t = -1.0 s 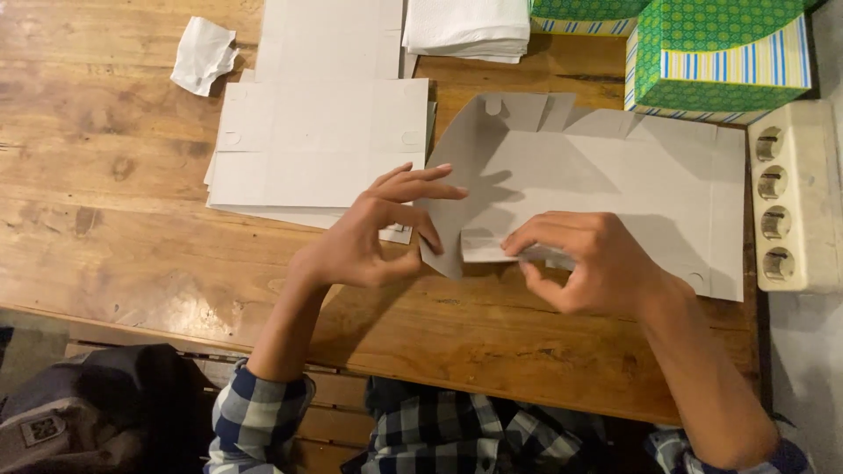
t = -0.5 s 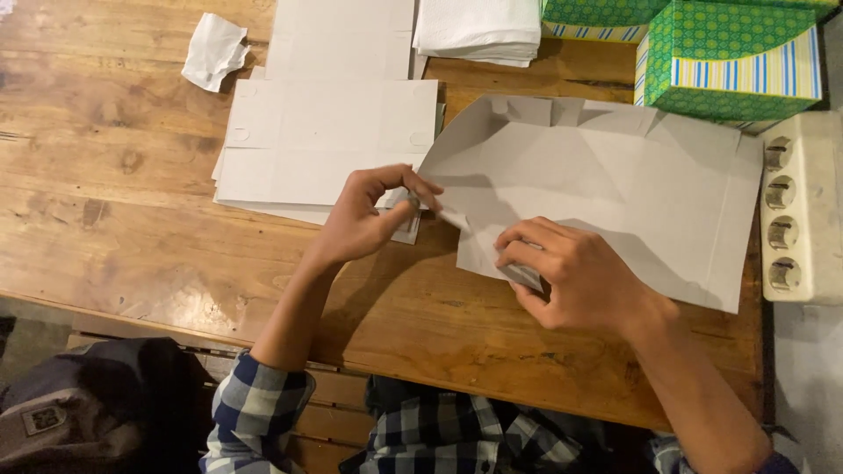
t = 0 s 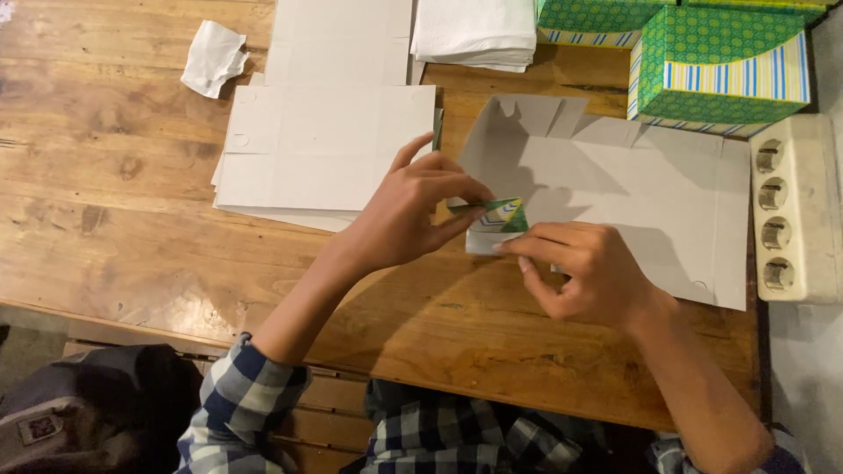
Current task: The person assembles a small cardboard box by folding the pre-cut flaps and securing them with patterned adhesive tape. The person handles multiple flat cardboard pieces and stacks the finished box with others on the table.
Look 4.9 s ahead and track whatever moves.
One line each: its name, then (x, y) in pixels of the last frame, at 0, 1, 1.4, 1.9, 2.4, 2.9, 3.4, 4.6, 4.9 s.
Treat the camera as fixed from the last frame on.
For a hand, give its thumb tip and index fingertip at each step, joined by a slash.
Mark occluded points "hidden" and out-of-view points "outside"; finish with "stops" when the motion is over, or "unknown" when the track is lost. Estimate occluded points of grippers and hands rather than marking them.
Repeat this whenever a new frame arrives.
cardboard box blank with green patterned outside: (609, 199) (590, 181) stops
left hand: (478, 214)/(488, 196) (482, 212)/(479, 213) (490, 215)/(491, 209) (494, 211)/(485, 221) (500, 221)/(491, 229) (505, 220)/(492, 227) (504, 221)/(495, 226) (488, 230)/(496, 227) (488, 231)/(496, 226)
right hand: (521, 262)/(508, 254) (498, 235)/(499, 239) (505, 233)/(500, 237) (513, 236)/(505, 246) (504, 247)/(513, 250) (509, 240)/(508, 252) (512, 246)/(506, 255) (505, 253)/(497, 254) (506, 252)/(498, 256)

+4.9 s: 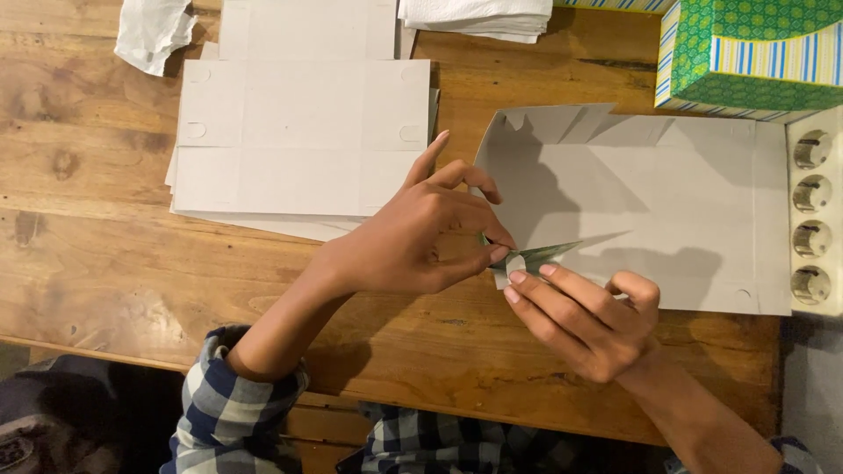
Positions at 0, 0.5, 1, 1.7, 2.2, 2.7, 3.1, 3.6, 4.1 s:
left hand: (503, 260)/(510, 251) (507, 253)/(514, 244) (509, 255)/(511, 249) (507, 260)/(513, 252) (517, 297)/(518, 253) (515, 303)/(524, 264) (514, 312)/(519, 264) (511, 275)/(512, 266) (510, 272)/(518, 261)
right hand: (523, 281)/(513, 287) (528, 264)/(529, 272) (518, 272)/(518, 279) (510, 267)/(515, 275) (524, 271)/(542, 233) (529, 303)/(536, 267) (524, 288)/(530, 268) (522, 275)/(526, 277) (530, 270)/(530, 274)

